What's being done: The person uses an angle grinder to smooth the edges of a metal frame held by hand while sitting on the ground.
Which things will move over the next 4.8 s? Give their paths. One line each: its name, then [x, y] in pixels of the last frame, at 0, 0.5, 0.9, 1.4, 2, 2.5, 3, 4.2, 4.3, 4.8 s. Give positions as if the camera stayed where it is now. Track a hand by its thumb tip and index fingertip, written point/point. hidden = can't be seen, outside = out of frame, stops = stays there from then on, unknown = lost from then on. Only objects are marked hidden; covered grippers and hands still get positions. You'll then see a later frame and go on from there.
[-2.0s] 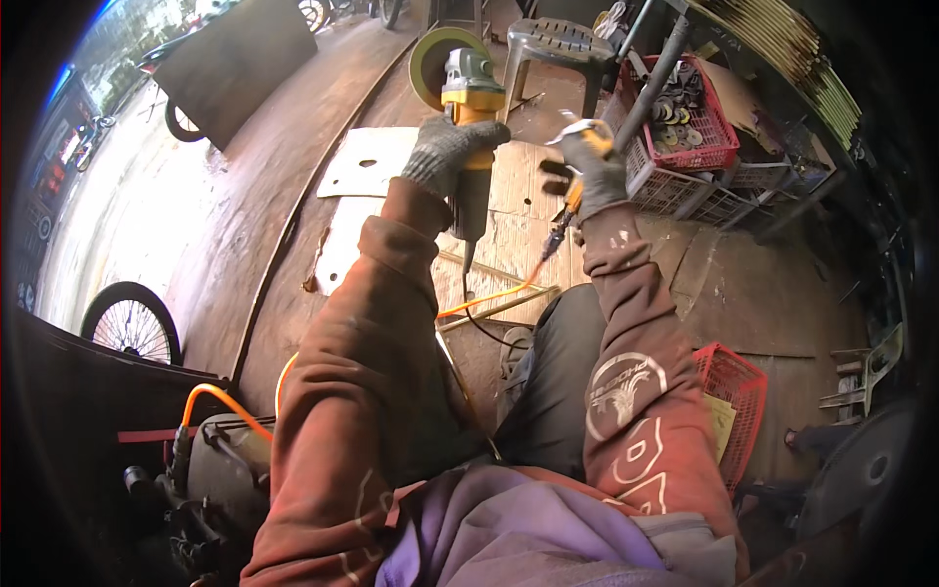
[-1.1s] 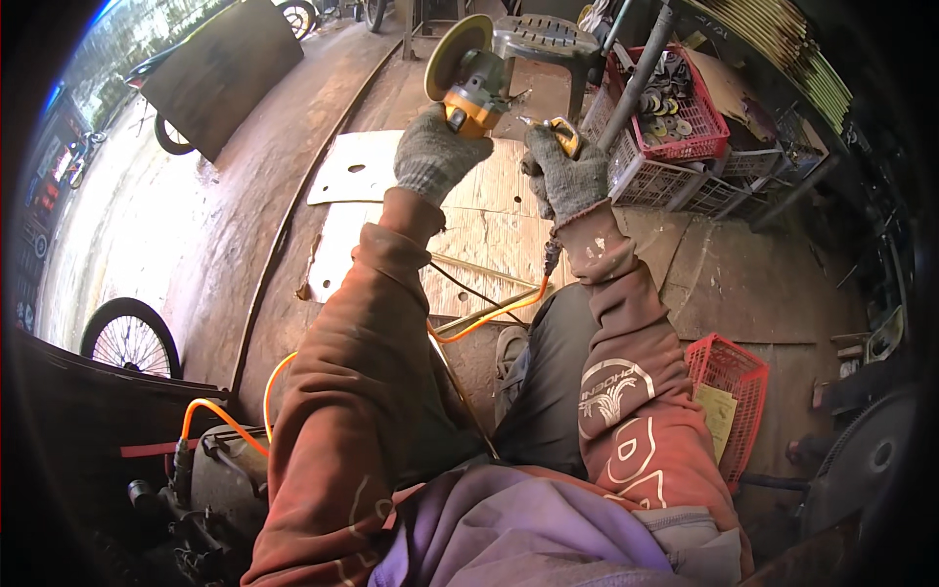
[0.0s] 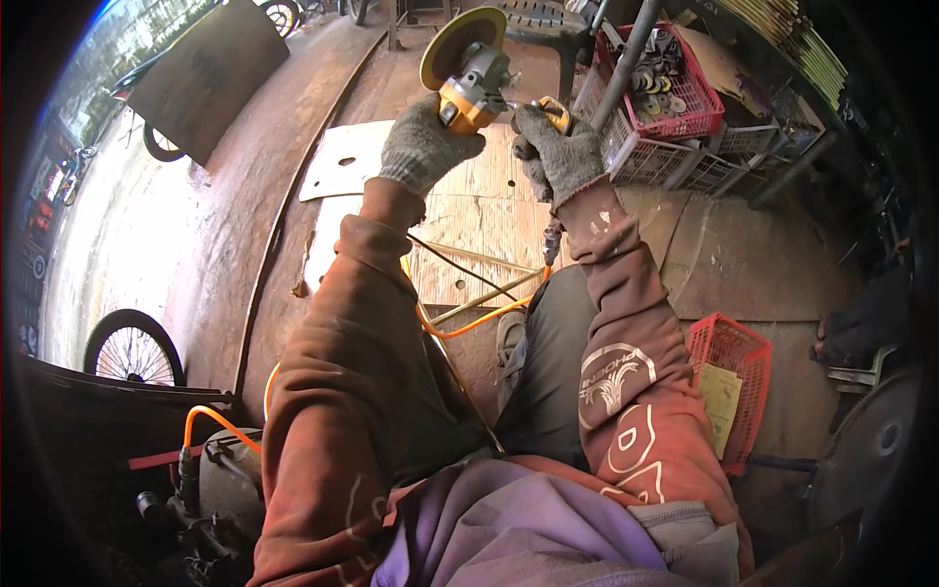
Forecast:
yellow angle grinder: [468, 100] [466, 102] [464, 103] [463, 104] [464, 107] [467, 107] [472, 110] [414, 110] stops
yellow air blow gun with orange hose: [553, 114] [550, 116] [549, 118] [547, 118] [549, 118] [552, 118] [555, 115] [512, 118] stops
left hand: [479, 144]/[458, 117] [476, 145]/[455, 117] [476, 146]/[455, 117] [473, 147]/[454, 118] [474, 151]/[456, 118] [476, 151]/[456, 120] [476, 150]/[457, 123] [431, 138]/[424, 112] stops
right hand: [519, 109]/[523, 121] [516, 110]/[518, 121] [514, 114]/[517, 124] [515, 114]/[516, 124] [516, 116]/[516, 125] [517, 117]/[518, 127] [519, 106]/[519, 114] [475, 116]/[477, 127] [476, 115]/[479, 125] [483, 117]/[482, 123]

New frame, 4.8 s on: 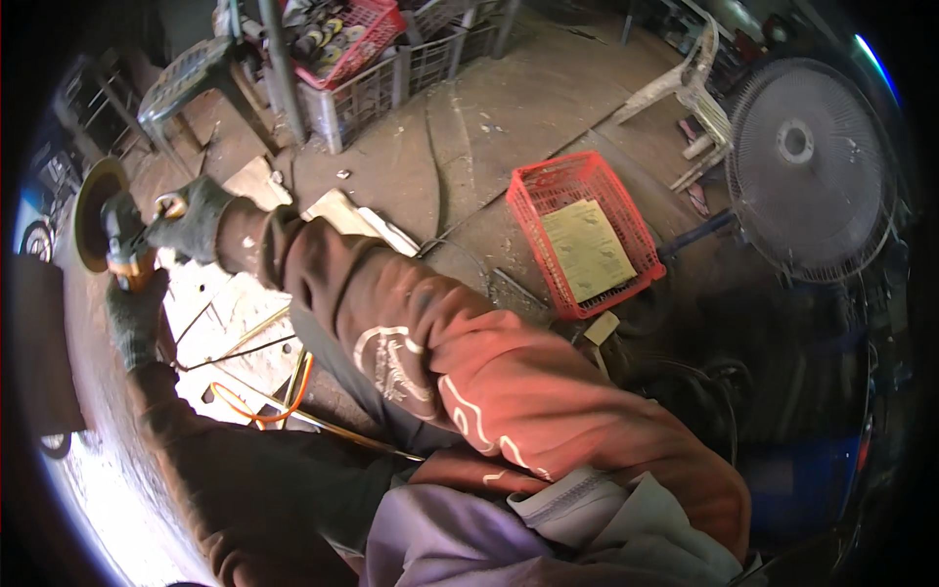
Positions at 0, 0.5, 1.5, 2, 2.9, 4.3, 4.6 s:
yellow angle grinder: [131, 260] [132, 256] [143, 247] [147, 244] [152, 239] stops
yellow air blow gun with orange hose: [172, 207] [177, 202] [188, 196] stops
left hand: [158, 273]/[141, 258] [161, 269]/[145, 256] [172, 265]/[148, 246] [174, 262]/[149, 245] stops
right hand: [151, 235]/[157, 238] [156, 229]/[166, 236] [161, 227]/[173, 227] [162, 226]/[175, 221] [164, 231]/[174, 229] [169, 241]/[176, 224] [168, 239]/[182, 227]

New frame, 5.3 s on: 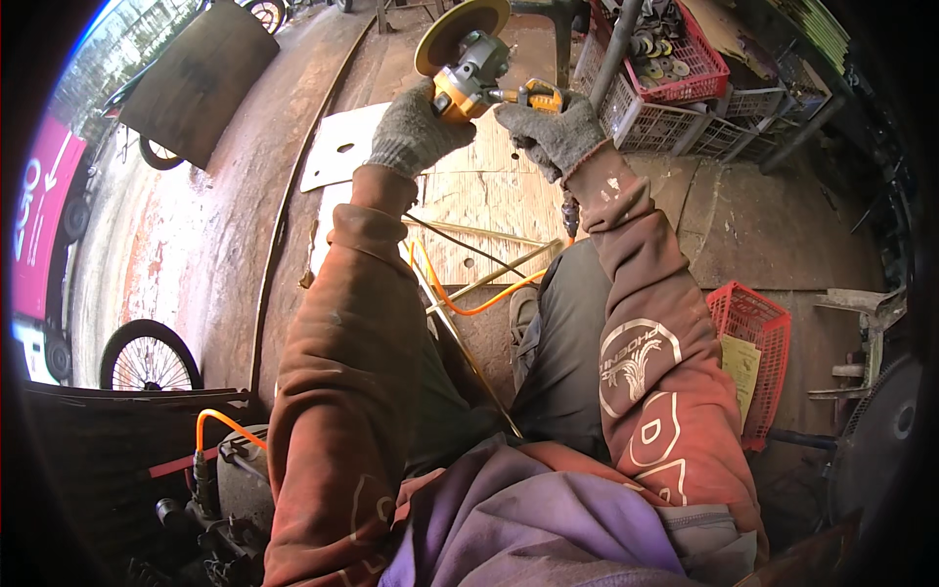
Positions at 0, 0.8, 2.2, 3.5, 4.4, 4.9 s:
yellow air blow gun with orange hose: [543, 98] [547, 96] [567, 88] [546, 104] [551, 102] [538, 113]
right hand: [495, 109]/[512, 106] [499, 98]/[513, 95] [519, 83]/[531, 83] [502, 117]/[517, 111] [507, 115]/[522, 108] [493, 129]/[506, 128]

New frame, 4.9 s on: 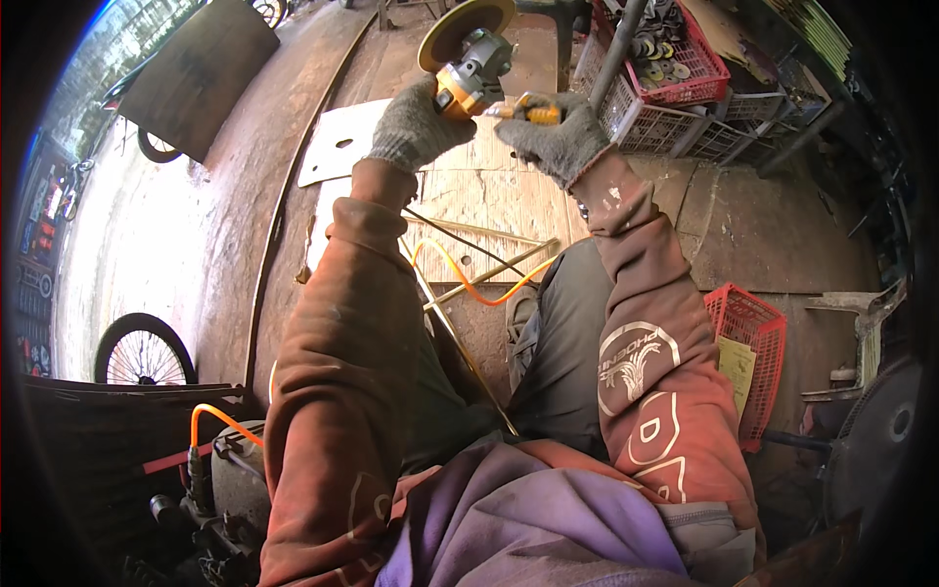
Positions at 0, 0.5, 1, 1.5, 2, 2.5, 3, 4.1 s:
yellow angle grinder: [462, 88] [457, 84] [443, 69] [393, 64] [389, 67] [428, 59] [409, 55] [400, 53]
yellow air blow gun with orange hose: [540, 112] [546, 103] [531, 109] [471, 164] [500, 118] [513, 128] [484, 158] [492, 155]
left hand: [470, 129]/[449, 97] [466, 124]/[448, 92] [477, 99]/[451, 77] [447, 70]/[419, 75] [438, 62]/[419, 66] [462, 65]/[470, 74] [457, 69]/[444, 79] [446, 59]/[433, 61]
right hand: [495, 127]/[507, 126] [501, 111]/[511, 109] [488, 122]/[498, 116] [457, 177]/[470, 160] [457, 158]/[498, 109] [465, 167]/[480, 133] [467, 171]/[481, 154] [475, 161]/[489, 145]

